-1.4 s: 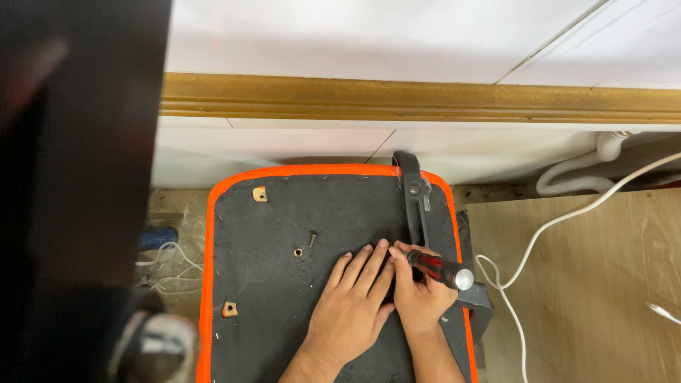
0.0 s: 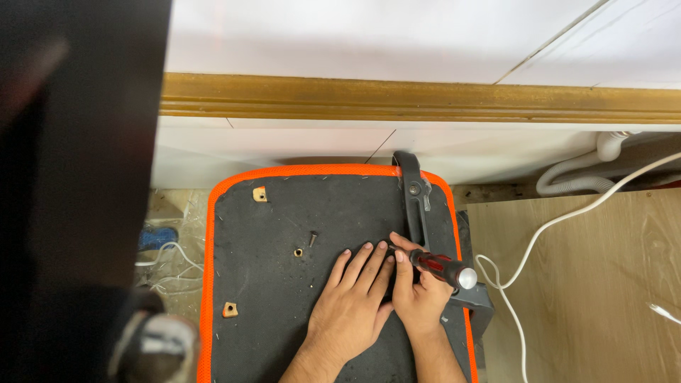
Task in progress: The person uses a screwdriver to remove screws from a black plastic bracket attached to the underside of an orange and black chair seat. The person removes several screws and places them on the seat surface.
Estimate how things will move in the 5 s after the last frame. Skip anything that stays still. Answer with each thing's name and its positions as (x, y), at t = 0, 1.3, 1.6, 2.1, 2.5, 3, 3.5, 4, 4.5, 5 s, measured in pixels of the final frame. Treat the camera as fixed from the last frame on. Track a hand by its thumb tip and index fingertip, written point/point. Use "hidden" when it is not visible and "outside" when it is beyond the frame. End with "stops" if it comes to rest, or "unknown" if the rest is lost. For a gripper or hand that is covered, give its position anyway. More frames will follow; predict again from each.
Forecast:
right hand: (398, 251)/(398, 247) (399, 249)/(390, 235) (396, 250)/(401, 243) (396, 251)/(393, 236) (397, 249)/(396, 243) (399, 250)/(401, 247) (397, 249)/(395, 243) (398, 248)/(396, 242) (403, 247)/(405, 242) (400, 249)/(404, 244)

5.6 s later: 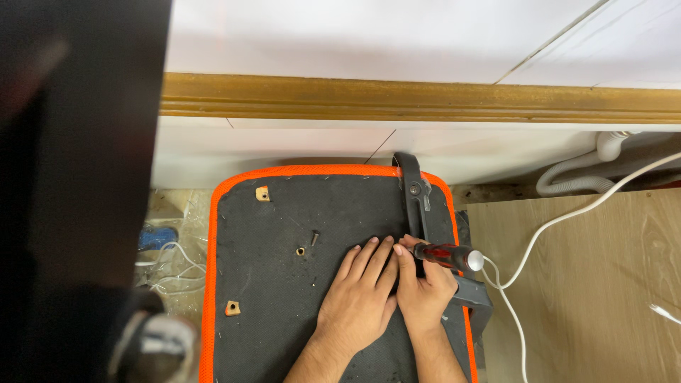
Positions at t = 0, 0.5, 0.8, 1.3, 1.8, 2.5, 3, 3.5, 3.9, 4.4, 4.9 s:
red and black screwdriver: (435, 253) (429, 261) (428, 256) (428, 259) (439, 261) (428, 261) (433, 264) (432, 256) (430, 266) (413, 258) (431, 259)

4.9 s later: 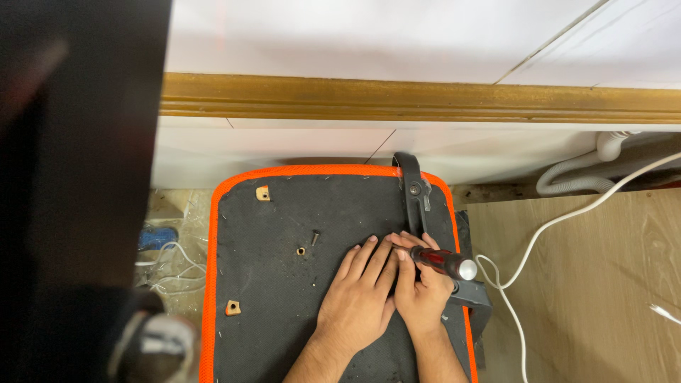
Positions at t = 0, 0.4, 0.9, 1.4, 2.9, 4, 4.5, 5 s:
red and black screwdriver: (431, 259) (436, 256) (431, 258) (429, 251) (434, 255) (448, 253) (443, 255) (442, 255)
left hand: (399, 294)/(396, 250) (398, 293)/(397, 249) (402, 293)/(396, 249) (401, 293)/(395, 249) (401, 294)/(396, 250) (386, 278)/(378, 252) (329, 254)/(321, 232) (327, 254)/(325, 239)
right hand: (403, 247)/(398, 241) (403, 247)/(397, 240) (399, 249)/(402, 244) (400, 249)/(414, 238) (404, 247)/(402, 243) (431, 248)/(459, 227) (424, 250)/(460, 223) (441, 255)/(460, 237)

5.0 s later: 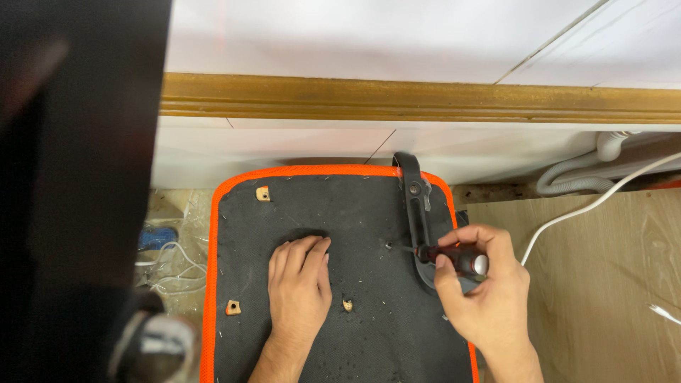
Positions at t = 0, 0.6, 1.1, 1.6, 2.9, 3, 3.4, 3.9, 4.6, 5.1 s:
red and black screwdriver: (442, 255) (437, 251) (441, 250) (428, 264) (329, 246) (330, 246) (331, 247) stops
left hand: (327, 255)/(325, 240) (328, 255)/(327, 241) (329, 256)/(328, 241) (368, 282)/(366, 254) (323, 260)/(322, 260) stops
right hand: (441, 256)/(459, 238) (455, 255)/(459, 233) (496, 268)/(464, 238) (457, 295)/(440, 257) (395, 254)/(391, 242) (393, 255)/(392, 243) (390, 254)/(396, 245) (395, 253)/(393, 243) (394, 252)/(393, 234) (389, 255)/(394, 237)

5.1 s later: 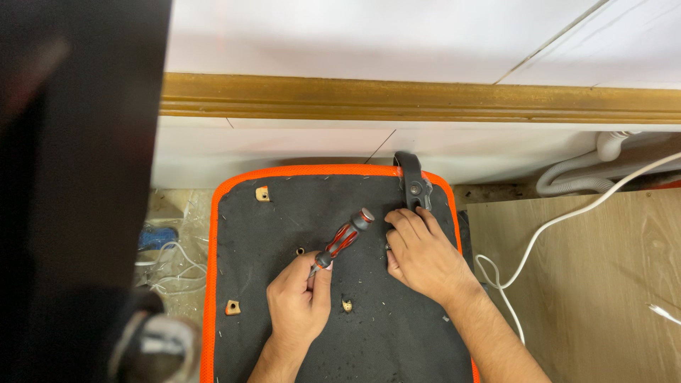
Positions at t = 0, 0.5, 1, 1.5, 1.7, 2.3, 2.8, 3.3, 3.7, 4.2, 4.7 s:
red and black screwdriver: (336, 245) (335, 245) (330, 246) (330, 247) (331, 247) (342, 252) (358, 263) (360, 265) (362, 265) (370, 260) (406, 263)
left hand: (328, 259)/(326, 258) (327, 259)/(326, 258) (323, 261)/(323, 261) (323, 262)/(322, 260) (324, 262)/(323, 260) (330, 266)/(325, 268) (348, 278)/(337, 269) (344, 282)/(339, 267) (348, 282)/(343, 269) (349, 282)/(347, 276) (336, 274)/(334, 272)
right hand: (390, 254)/(394, 236) (396, 252)/(388, 236) (386, 255)/(391, 241) (386, 257)/(391, 245) (388, 255)/(388, 243) (365, 249)/(368, 244) (352, 266)/(343, 256) (351, 276)/(343, 272) (357, 281)/(350, 271) (360, 267)/(359, 269) (406, 263)/(392, 257)

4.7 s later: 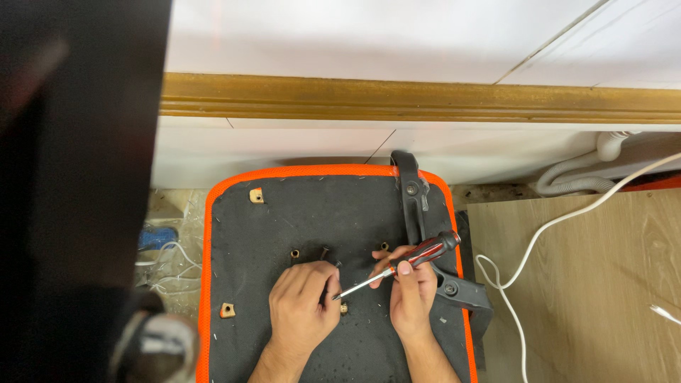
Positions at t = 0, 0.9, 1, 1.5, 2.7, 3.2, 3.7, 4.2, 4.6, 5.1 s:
red and black screwdriver: (404, 263) (404, 260) (410, 262) (408, 264) (350, 304) (342, 310) (348, 300) (324, 304) (323, 300) (326, 320)
dark metal screw: (323, 253) (314, 254) (306, 250) (283, 249) (298, 256) (301, 257) stops
left hand: (333, 274)/(332, 272) (308, 257)/(313, 243) (303, 256)/(304, 244) (285, 253)/(273, 246) (296, 261)/(293, 240) (298, 262)/(300, 244) stops
right hand: (404, 263)/(390, 256) (394, 260)/(389, 252) (394, 261)/(391, 255) (388, 263)/(389, 253) (337, 313)/(338, 283) (319, 318)/(338, 292) (334, 311)/(340, 284) (292, 319)/(321, 281) (310, 312)/(329, 286) (305, 321)/(322, 302)

